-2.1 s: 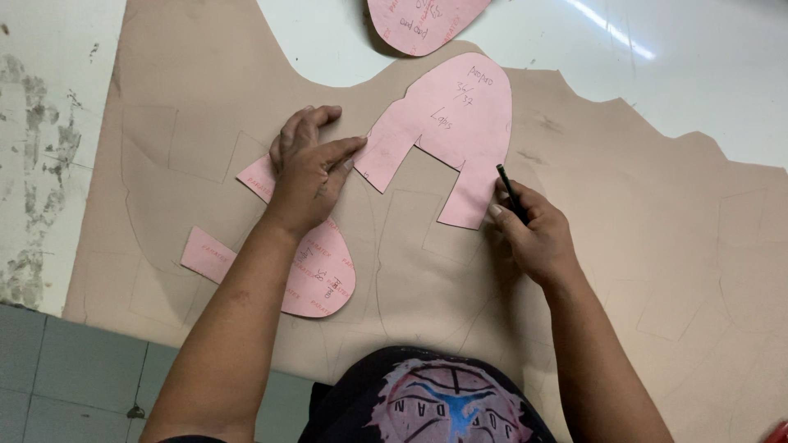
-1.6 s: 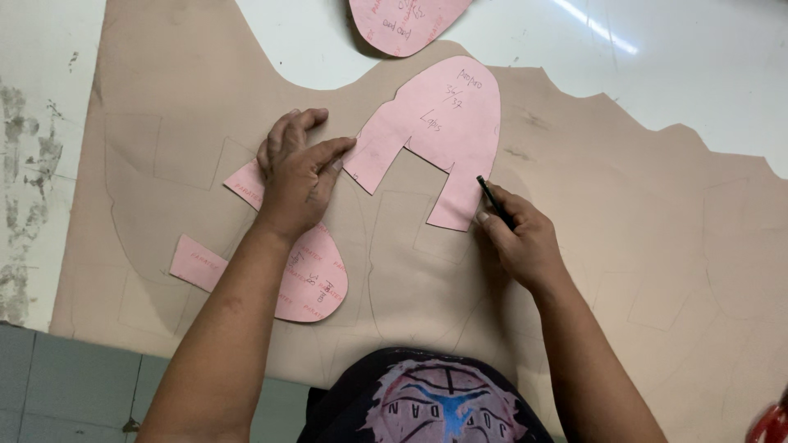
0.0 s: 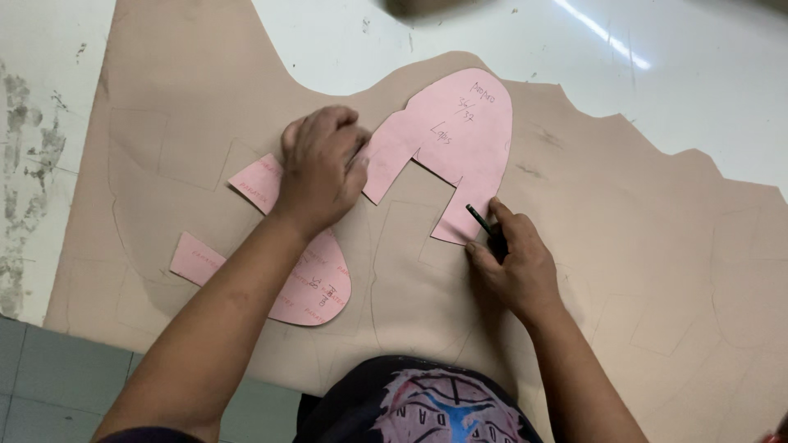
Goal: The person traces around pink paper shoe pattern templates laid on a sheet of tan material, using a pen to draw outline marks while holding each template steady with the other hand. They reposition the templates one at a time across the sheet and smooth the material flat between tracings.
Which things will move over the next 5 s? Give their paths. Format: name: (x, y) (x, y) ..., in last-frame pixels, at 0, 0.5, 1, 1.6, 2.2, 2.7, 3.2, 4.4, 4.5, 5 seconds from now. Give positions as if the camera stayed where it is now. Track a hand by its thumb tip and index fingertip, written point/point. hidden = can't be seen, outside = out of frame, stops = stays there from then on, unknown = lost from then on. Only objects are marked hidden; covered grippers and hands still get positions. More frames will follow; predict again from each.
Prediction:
dark green pen: (483, 223) (481, 222) (491, 221) (489, 218) (484, 219) (497, 212) (491, 215) (487, 219) (487, 221) (489, 245)
left hand: (366, 157)/(371, 133) (347, 182)/(354, 156) (347, 177)/(360, 155) (360, 183)/(360, 156) (352, 181)/(359, 160) (350, 180)/(362, 165) (351, 172)/(360, 157) (350, 178)/(361, 154) (349, 178)/(360, 154) (340, 181)/(349, 155)
right hand: (471, 247)/(496, 201) (472, 246)/(496, 199) (480, 244)/(501, 197) (479, 245)/(500, 198) (471, 249)/(497, 197) (485, 240)/(509, 191) (473, 242)/(499, 194) (478, 241)/(490, 208) (484, 239)/(490, 209) (482, 242)/(496, 213)

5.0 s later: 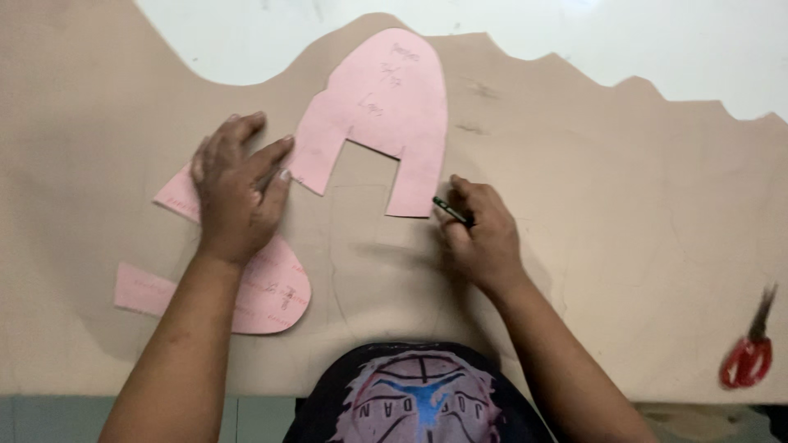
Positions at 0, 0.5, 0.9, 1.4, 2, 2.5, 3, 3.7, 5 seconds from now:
pink shoe template marked 36/37: (378, 111) (360, 114) (369, 113) (379, 111) (381, 112) (381, 112) (384, 110) stops
dark green pen: (453, 213) (445, 194) (456, 190) (446, 197) (452, 194) (452, 194) (457, 194) (468, 190) (469, 195)
left hand: (287, 176)/(291, 147) (268, 179)/(272, 154) (274, 177)/(277, 154) (287, 176)/(283, 151) (282, 173)/(288, 154) (283, 171)/(291, 153) (282, 168)/(294, 150) (295, 172)/(294, 153) (298, 173)/(297, 153)
right hand: (445, 211)/(454, 179) (425, 196)/(418, 182) (434, 196)/(427, 184) (441, 208)/(440, 170) (431, 220)/(442, 176) (430, 220)/(441, 176) (434, 219)/(447, 173) (466, 204)/(451, 174) (458, 205)/(451, 176)

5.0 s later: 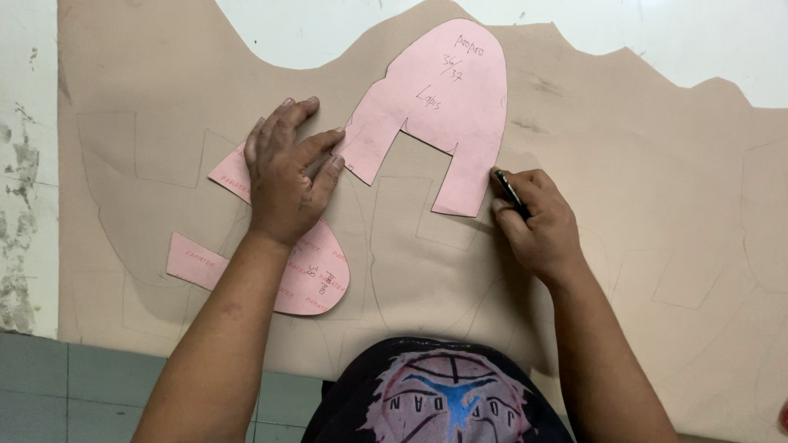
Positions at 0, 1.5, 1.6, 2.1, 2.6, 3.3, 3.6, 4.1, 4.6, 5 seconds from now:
pink shoe template marked 36/37: (436, 102) (435, 102) (434, 102) (436, 100) (437, 100) (434, 101) (434, 101) (449, 101) (455, 96) (460, 94)
dark green pen: (512, 194) (501, 192) (501, 193) (498, 197) (498, 197) (498, 199) (490, 195) (516, 177) (367, 100) (355, 105)
left hand: (341, 160)/(341, 141) (342, 160)/(339, 138) (342, 159)/(340, 139) (344, 158)/(342, 138) (344, 158)/(342, 138) (349, 165)/(339, 140) (349, 165)/(348, 142) (467, 192)/(423, 115) (476, 188)/(427, 109) (473, 184)/(438, 129)
right hand: (500, 205)/(496, 174) (475, 219)/(490, 169) (475, 220)/(491, 170) (472, 217)/(494, 171) (472, 218)/(493, 174) (471, 218)/(491, 173) (472, 217)/(491, 173) (506, 193)/(510, 169) (351, 109)/(361, 107) (334, 115)/(345, 112)

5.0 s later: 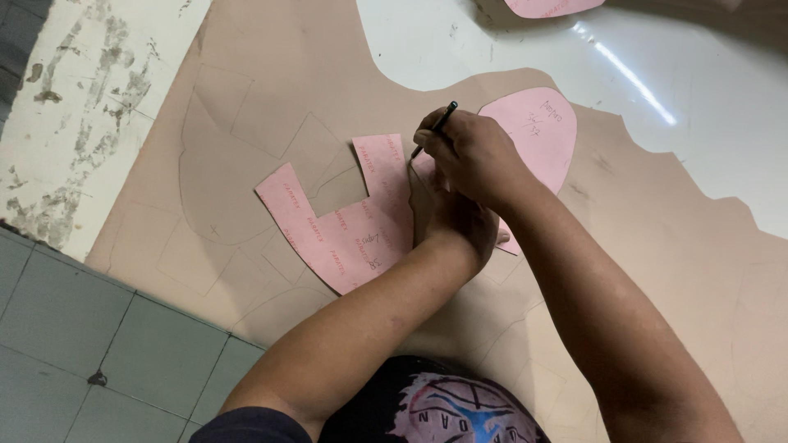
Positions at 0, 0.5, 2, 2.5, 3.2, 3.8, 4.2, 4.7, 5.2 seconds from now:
dark green pen: (435, 130) (497, 86) (567, 261) (554, 279) (515, 262) (540, 205) (510, 176) (470, 220) (438, 213)
left hand: (501, 231)/(482, 174) (502, 234)/(483, 159) (495, 236)/(503, 163) (487, 226)/(500, 162) (463, 192)/(494, 156) (440, 178)/(460, 157) (442, 147)/(471, 146) (438, 138)/(474, 145) (438, 149)/(479, 146)
right hand: (415, 133)/(421, 134) (463, 79)/(476, 85) (551, 254)/(556, 249) (538, 273)/(541, 269) (499, 257)/(503, 252) (519, 201)/(527, 201) (493, 170)/(500, 165) (453, 218)/(457, 212) (426, 216)/(428, 199)

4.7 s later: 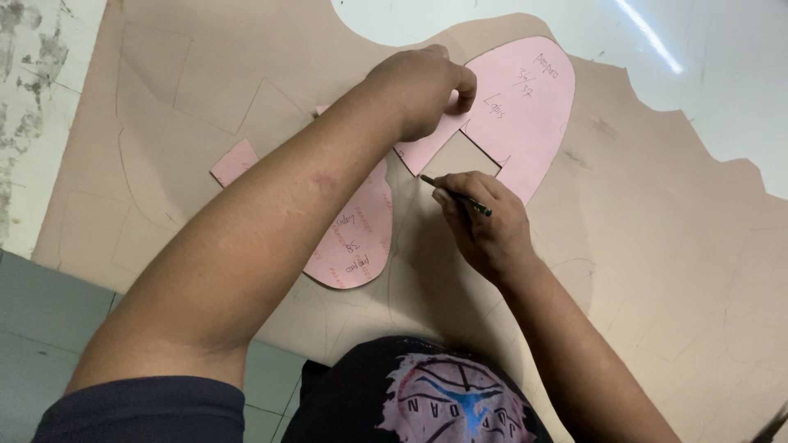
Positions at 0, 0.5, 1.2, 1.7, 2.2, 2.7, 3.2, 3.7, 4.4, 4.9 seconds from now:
pink shoe template marked 36/37: (499, 113) (501, 114) (499, 113) (479, 222) (369, 235) (415, 258) (493, 291) (581, 184) (573, 168) (570, 175)
dark green pen: (456, 194) (421, 188) (544, 180) (563, 259) (555, 325) (581, 346) (579, 338) (569, 330) (665, 217) (675, 171)
left hand: (420, 101)/(461, 108) (420, 114)/(465, 109) (451, 156)/(459, 112) (427, 229)/(424, 206) (315, 262)/(312, 237) (362, 268)/(371, 257) (425, 272)/(435, 264) (563, 136)/(570, 92) (502, 226)/(517, 159) (498, 225)/(510, 158)
right hand: (437, 193)/(442, 186) (408, 191)/(409, 173) (530, 186)/(526, 168) (543, 269)/(537, 252) (552, 331)/(566, 315) (582, 345)/(595, 334) (570, 333)/(566, 321) (559, 328)/(549, 327) (651, 210)/(666, 194) (623, 191)/(675, 141)

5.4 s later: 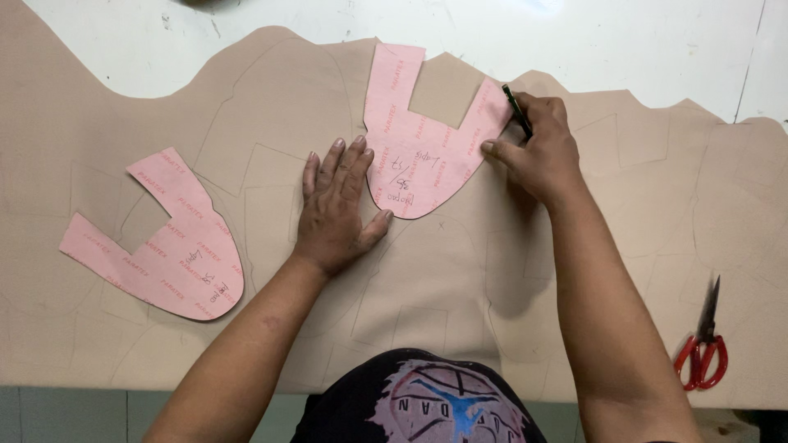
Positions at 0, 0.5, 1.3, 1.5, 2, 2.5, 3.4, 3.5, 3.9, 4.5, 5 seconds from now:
pink shoe template marked 36/37: (426, 145) (447, 145) (458, 150) (486, 140) (456, 133) (456, 144) (443, 135) stops
dark green pen: (517, 110) (564, 128) (566, 210) (498, 236) (533, 203) (527, 211) (514, 206) stops
left hand: (386, 214)/(366, 151) (390, 213)/(376, 159) (377, 199)/(351, 156) (433, 243)/(416, 209) (395, 185)/(387, 137) (387, 213)/(383, 157) (360, 205)/(369, 168) (360, 204)/(370, 168) (366, 207)/(375, 176) (368, 203)/(377, 172) (413, 189)/(429, 121)
right hand: (483, 150)/(513, 102) (537, 135)/(540, 136) (527, 209)/(531, 206) (463, 239)/(461, 231) (507, 221)/(524, 194) (500, 233)/(521, 200) (494, 220)/(505, 186) (497, 219)/(506, 185) stops

